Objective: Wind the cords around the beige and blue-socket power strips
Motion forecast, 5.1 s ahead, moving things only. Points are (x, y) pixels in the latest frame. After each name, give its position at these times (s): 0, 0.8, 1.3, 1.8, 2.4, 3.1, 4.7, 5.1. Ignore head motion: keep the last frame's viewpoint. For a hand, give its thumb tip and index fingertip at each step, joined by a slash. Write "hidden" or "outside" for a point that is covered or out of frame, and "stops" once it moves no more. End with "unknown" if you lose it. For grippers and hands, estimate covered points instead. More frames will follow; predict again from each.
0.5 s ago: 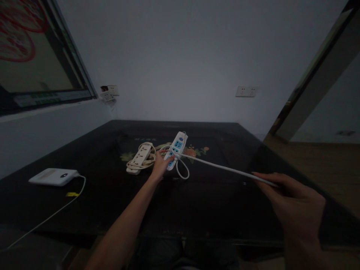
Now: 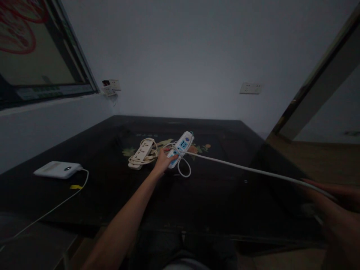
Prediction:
white power strip with blue sockets and cord: (181, 149) (178, 132) (179, 127) (183, 131) (189, 161) (186, 165) (189, 170) (203, 209)
left hand: (179, 155)/(170, 149) (170, 150)/(172, 141) (168, 148)/(177, 137) (171, 154)/(181, 149) (182, 175)/(184, 166) (181, 179)/(181, 169) (181, 187)/(178, 171) (184, 226)/(182, 198)

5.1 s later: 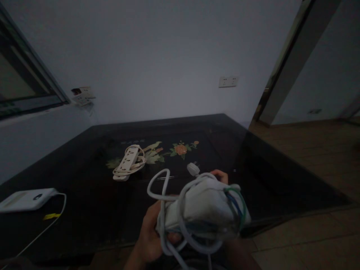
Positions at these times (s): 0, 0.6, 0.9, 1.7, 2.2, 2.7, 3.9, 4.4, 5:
white power strip with blue sockets and cord: (194, 210) (170, 187) (177, 188) (139, 185) (152, 181) (170, 189) (190, 197) (175, 182) (141, 175)
left hand: (176, 233)/(172, 203) (170, 210)/(171, 196) (173, 210)/(171, 194) (146, 209)/(139, 195) (151, 198)/(141, 187) (160, 205)/(163, 190) (169, 211)/(179, 193) (168, 211)/(160, 185) (139, 191)/(139, 188)
right hand: (200, 182)/(204, 169) (216, 171)/(217, 160) (220, 168)/(234, 157) (271, 158)/(278, 152) unknown

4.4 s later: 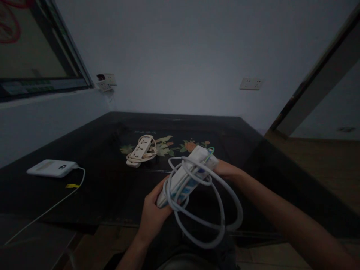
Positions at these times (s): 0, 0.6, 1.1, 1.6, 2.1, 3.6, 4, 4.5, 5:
white power strip with blue sockets and cord: (187, 177) (155, 164) (169, 168) (174, 172) (176, 173) (180, 175) (180, 177) (180, 178) (186, 175)
left hand: (178, 203)/(172, 177) (153, 179)/(151, 176) (167, 182)/(161, 173) (171, 186)/(166, 176) (174, 187)/(169, 177) (178, 191)/(172, 179) (178, 192)/(173, 179) (176, 192)/(170, 180) (184, 196)/(176, 178)
right hand: (195, 169)/(195, 170) (230, 176)/(229, 176) (235, 173)/(235, 167) (192, 187)/(190, 172) (185, 191)/(189, 173) (186, 181)/(184, 167) (183, 180)/(179, 171) (189, 183)/(188, 172) (191, 194)/(188, 183)

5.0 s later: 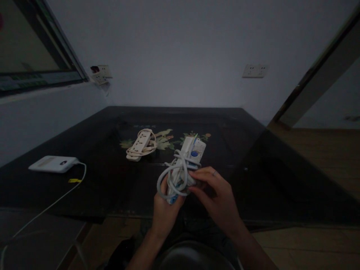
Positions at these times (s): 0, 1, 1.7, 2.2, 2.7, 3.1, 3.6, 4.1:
white power strip with blue sockets and cord: (186, 168) (189, 174) (189, 175) (193, 171) (189, 169) (170, 145) (168, 139) (163, 140)
left hand: (185, 188)/(176, 171) (188, 191)/(182, 176) (171, 183)/(176, 176) (181, 192)/(180, 192) (177, 183)/(175, 177) (167, 154)/(168, 152) (165, 144)/(168, 143) (160, 143)/(164, 144)
right hand: (191, 186)/(188, 176) (191, 186)/(184, 174) (186, 185)/(183, 175) (164, 186)/(160, 175) (153, 178)/(152, 165) (184, 154)/(179, 148) (176, 147)/(177, 137) unknown

